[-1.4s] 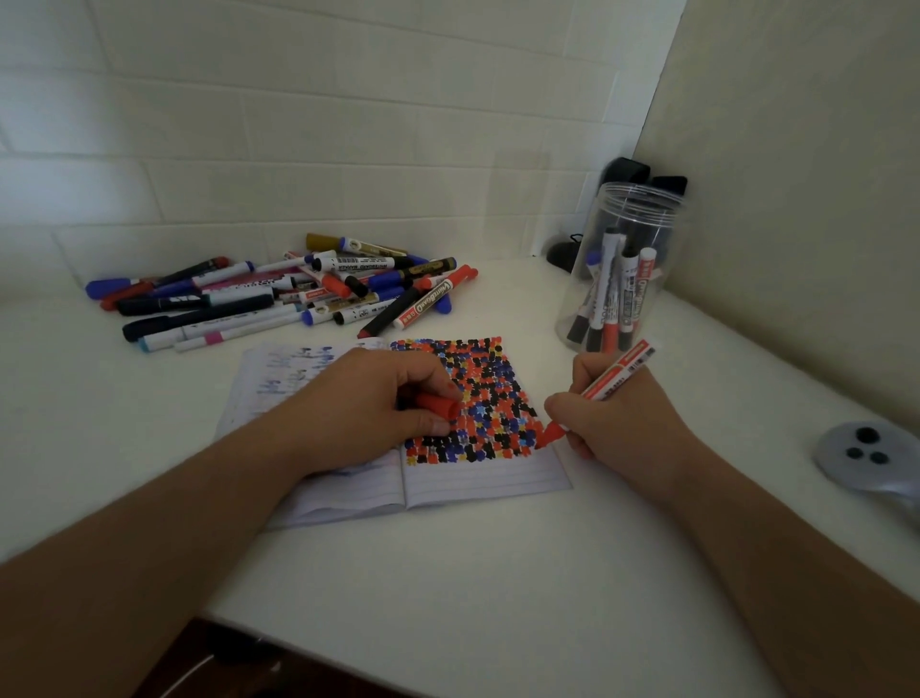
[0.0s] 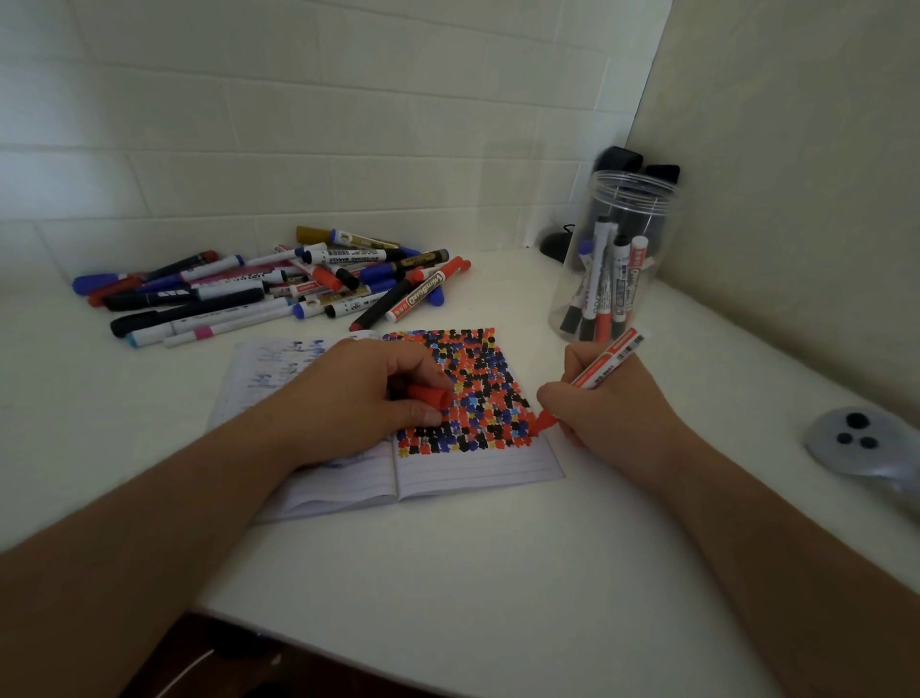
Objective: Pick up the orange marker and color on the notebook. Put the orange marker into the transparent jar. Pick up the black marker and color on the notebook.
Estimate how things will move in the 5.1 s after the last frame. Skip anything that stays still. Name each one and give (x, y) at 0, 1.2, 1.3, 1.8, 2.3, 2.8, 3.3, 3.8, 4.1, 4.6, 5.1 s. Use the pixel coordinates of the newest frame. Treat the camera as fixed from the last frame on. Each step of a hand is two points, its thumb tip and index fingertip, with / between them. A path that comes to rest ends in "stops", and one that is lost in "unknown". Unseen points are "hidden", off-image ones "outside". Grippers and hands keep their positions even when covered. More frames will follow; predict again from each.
orange marker with red-and-white label: (589, 379) (508, 372) (507, 376) (500, 379) (495, 379) (518, 357) (729, 102) (630, 281) stops
black marker with red end: (384, 304) (384, 304) (384, 304) (384, 304) (384, 304) (384, 304) (384, 304) (384, 304) (384, 304) (388, 272) (545, 339)
orange marker cap: (428, 396) (438, 375) (442, 377) (437, 384) (435, 383) (457, 361) (680, 164) hidden hidden hidden hidden
left hand: (441, 419)/(450, 390) (436, 382)/(464, 356) (440, 384)/(463, 363) (441, 401)/(455, 365) (441, 396)/(453, 362) (460, 387)/(470, 340) (411, 370)/(417, 368) (406, 364)/(417, 363) (379, 339)/(390, 322) (375, 289)/(360, 294) (482, 322)/(479, 359)
right hand: (545, 390)/(572, 399) (545, 364)/(529, 368) (529, 368)/(516, 373) (526, 371)/(506, 372) (524, 366)/(500, 374) (554, 350)/(544, 351) (764, 66)/outside (669, 172)/(658, 191) (536, 312)/(529, 293) (513, 334)/(499, 316) (503, 322)/(498, 337)

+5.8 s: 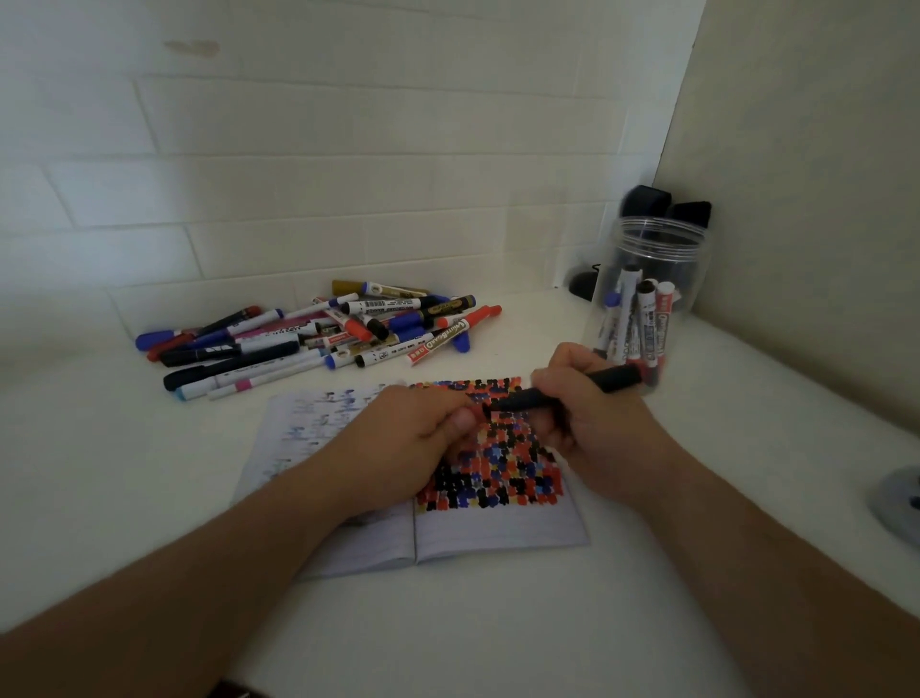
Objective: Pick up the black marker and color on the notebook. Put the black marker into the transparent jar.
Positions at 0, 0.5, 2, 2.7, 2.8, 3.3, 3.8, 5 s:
black marker with red end: (566, 390) (627, 373) (625, 439) (630, 435) (628, 437) (616, 425) (553, 428) (763, 176)
dark red marker cap: (470, 414) (462, 421) (472, 441) (472, 442) (472, 441) (466, 435) (470, 440) (670, 201)
left hand: (466, 407)/(467, 436) (467, 423)/(473, 425) (483, 438)/(482, 439) (485, 436)/(480, 439) (482, 438)/(482, 437) (479, 450)/(483, 413) (483, 456)/(491, 423) (466, 403)/(481, 377)
right hand: (532, 373)/(559, 393) (599, 343)/(580, 377) (570, 461)/(599, 470) (574, 455)/(602, 463) (573, 459)/(603, 467) (567, 419)/(568, 426) (578, 419)/(553, 423) (813, 157)/(899, 137)

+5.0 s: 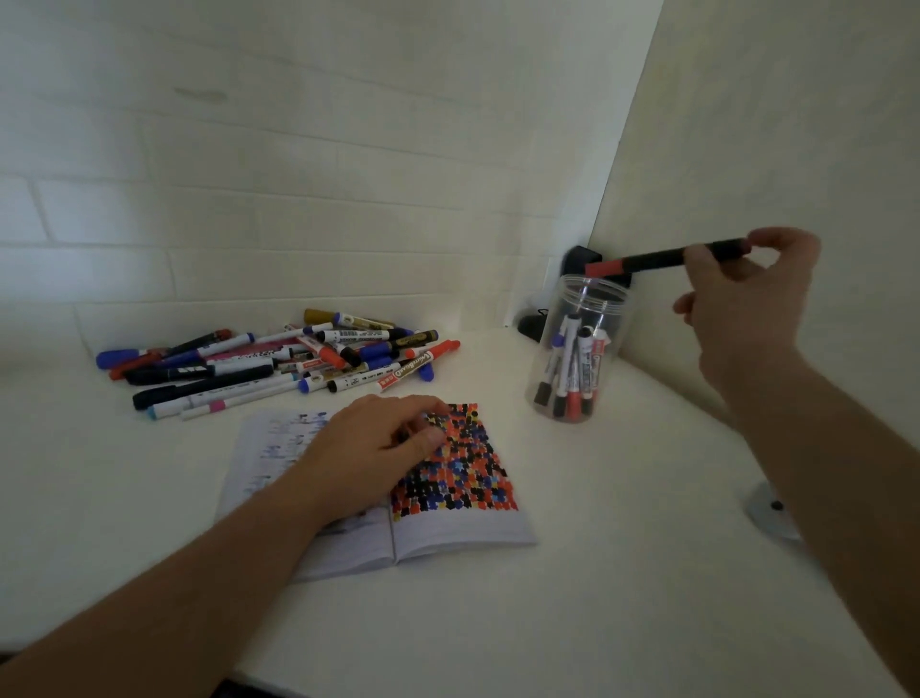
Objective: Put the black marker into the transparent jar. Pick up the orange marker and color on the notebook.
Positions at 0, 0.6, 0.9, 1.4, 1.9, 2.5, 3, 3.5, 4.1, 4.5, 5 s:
black marker with red end: (667, 259) (551, 354) stops
orange marker with white barrel: (415, 366) (415, 366) (415, 366) (415, 366) (422, 362) (500, 416) (485, 429) (520, 404) (475, 467) (469, 472) (466, 474)
orange marker cap: (443, 348) (443, 348) (443, 348) (443, 348) (445, 348) (452, 404) (432, 441) (414, 441) (410, 482) stops
left hand: (441, 424)/(452, 403) (437, 416)/(443, 427) (418, 426)/(414, 418) (399, 412)/(398, 398) (385, 376)/(369, 383) (460, 446)/(440, 442) (455, 456)/(435, 436) (422, 447)/(408, 455) (412, 498)/(407, 474) stops
right hand: (698, 250)/(749, 243) (555, 290)/(578, 318) (548, 320)/(540, 300) (506, 395)/(499, 396) (506, 394)/(501, 393) (486, 400)/(476, 406) (478, 405)/(485, 430) (517, 390)/(501, 398) (427, 482)/(454, 485) (421, 485)/(448, 490) (421, 487)/(444, 493)

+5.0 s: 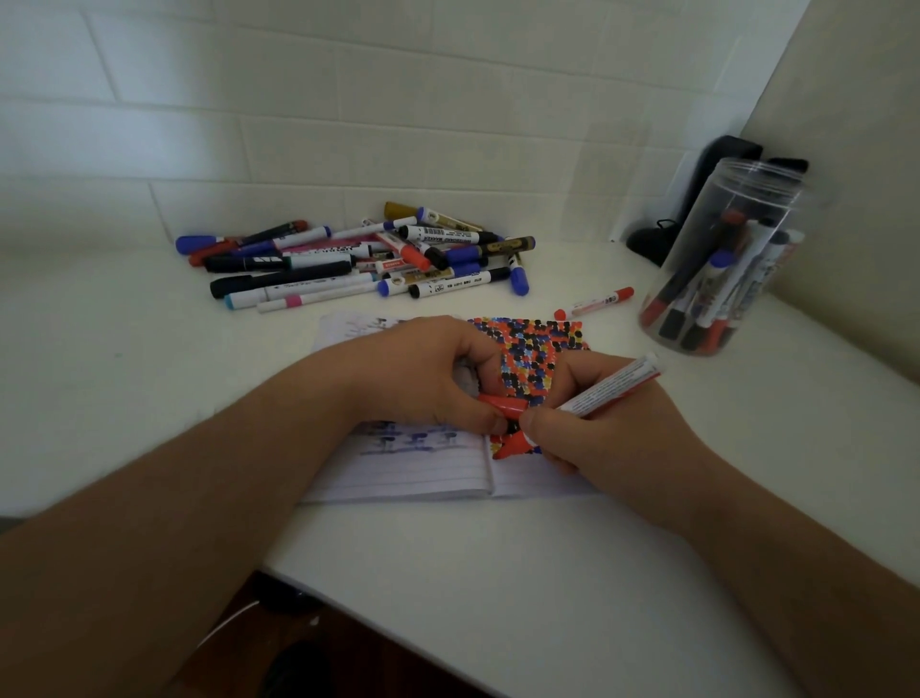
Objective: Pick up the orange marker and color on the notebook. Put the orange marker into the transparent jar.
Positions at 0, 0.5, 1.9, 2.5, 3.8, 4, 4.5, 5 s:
orange marker with white barrel: (579, 406) (583, 407) (568, 361) (587, 344) (691, 261) stops
slim white marker with orange ends: (595, 304) (595, 304) (595, 304) (595, 304) (595, 304) (595, 304) (583, 253) (584, 324)
orange marker cap: (503, 406) (501, 406) (510, 367) (514, 357) (661, 303) stops
small orange marker cap: (624, 294) (624, 294) (624, 294) (624, 294) hidden hidden hidden (518, 337)
left hand: (511, 426)/(502, 401) (512, 425)/(506, 399) (521, 388)/(522, 357) (528, 364)/(509, 338) (507, 328)/(512, 328) (508, 326)/(512, 328) (501, 332)/(513, 321) (535, 343)/(521, 332)
right hand: (523, 414)/(554, 425) (525, 413)/(555, 425) (605, 319)/(555, 352) (623, 307)/(560, 335) (718, 170)/(702, 185) (726, 137)/(727, 120) (568, 271)/(566, 262) (605, 296)/(616, 315)

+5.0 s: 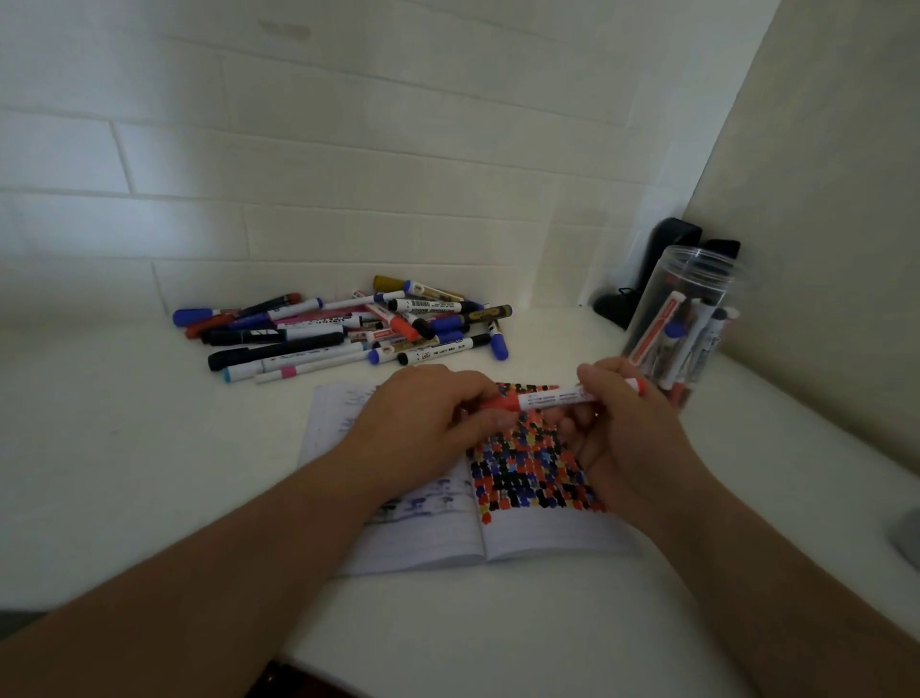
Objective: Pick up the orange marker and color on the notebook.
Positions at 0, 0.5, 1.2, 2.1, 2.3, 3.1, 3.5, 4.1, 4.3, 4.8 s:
slim white marker with orange ends: (561, 396) (581, 417) (590, 411) (559, 433) (559, 437) (666, 385) (598, 458) (572, 467) (569, 470) (566, 473)
small orange marker cap: (502, 403) (514, 422) (527, 415) (514, 424) (515, 430) (504, 462) (501, 475) stops
left hand: (519, 413)/(504, 400) (521, 410)/(501, 439) (531, 404)/(509, 434) (535, 432)/(510, 424) (537, 439)/(516, 429) (517, 474)/(503, 455) (510, 492)/(492, 468) stops
right hand: (578, 370)/(588, 388) (557, 396)/(537, 384) (567, 397)/(550, 394) (518, 429)/(511, 430) (516, 436)/(521, 436) (630, 382)/(617, 347) (526, 484)/(553, 487) (511, 480)/(545, 490) (504, 481)/(546, 492) (502, 484)/(544, 496)

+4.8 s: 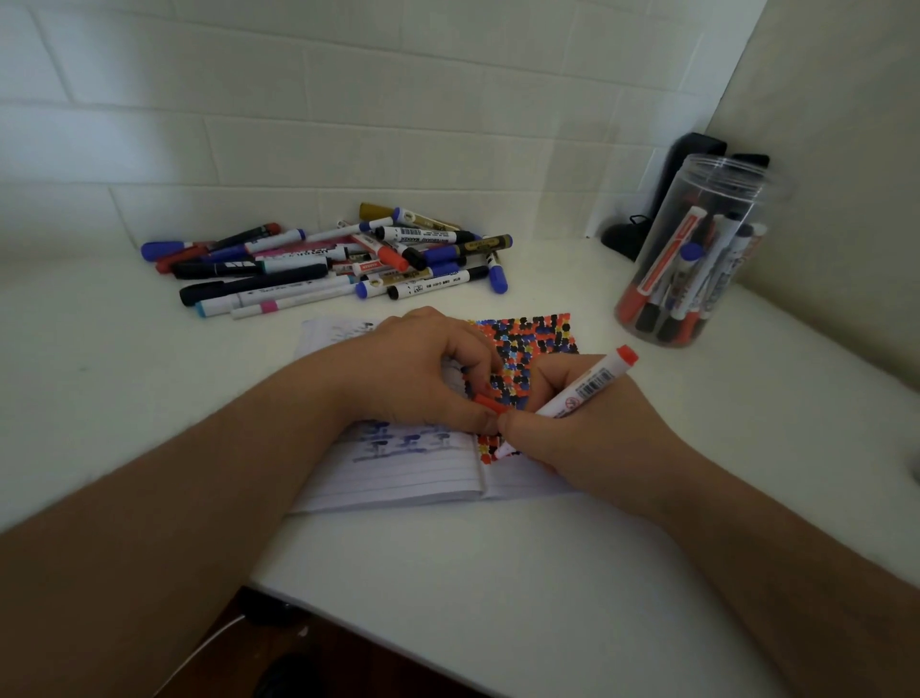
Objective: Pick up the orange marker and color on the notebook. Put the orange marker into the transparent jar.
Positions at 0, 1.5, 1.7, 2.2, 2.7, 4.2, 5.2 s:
slim white marker with orange ends: (566, 402) (622, 339) (598, 344) (559, 339) (579, 312) (703, 196) (664, 273)
small orange marker cap: (490, 404) (509, 351) (505, 357) (496, 336) (509, 332) (673, 248) (656, 327)
left hand: (502, 421)/(484, 400) (510, 343)/(515, 360) (502, 353)/(510, 368) (501, 348)/(510, 324) (524, 363)/(521, 338) (495, 315)/(503, 323) (490, 316)/(499, 325)
right hand: (498, 415)/(542, 426) (604, 321)/(584, 340) (601, 324)/(566, 343) (589, 328)/(548, 334) (619, 286)/(607, 302) (726, 130)/(750, 121) (662, 172)/(690, 181)

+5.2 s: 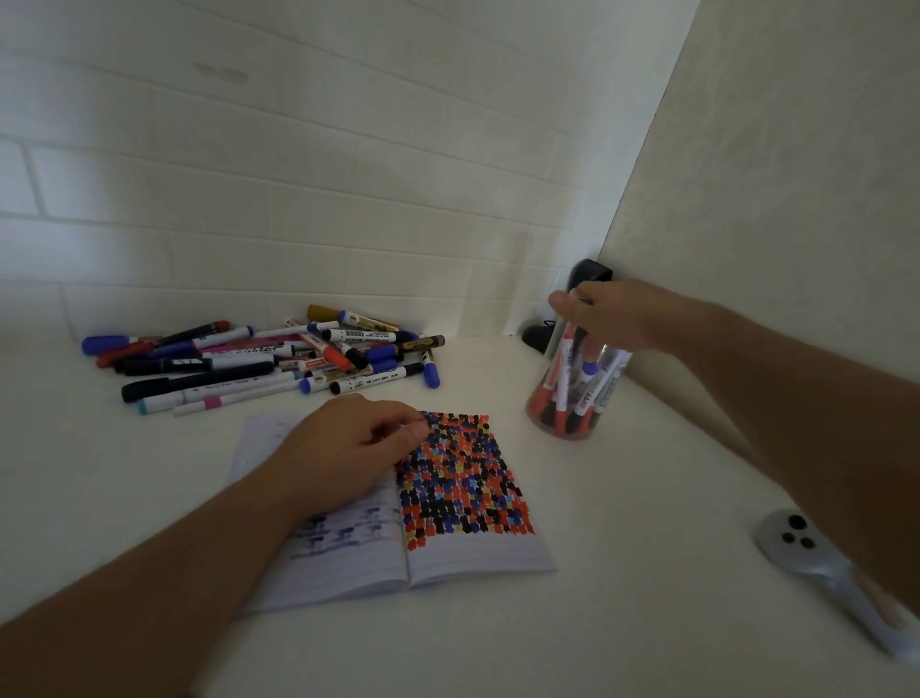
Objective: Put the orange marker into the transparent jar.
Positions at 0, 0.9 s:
right hand: (556, 304)/(579, 307) (529, 334)/(579, 371)

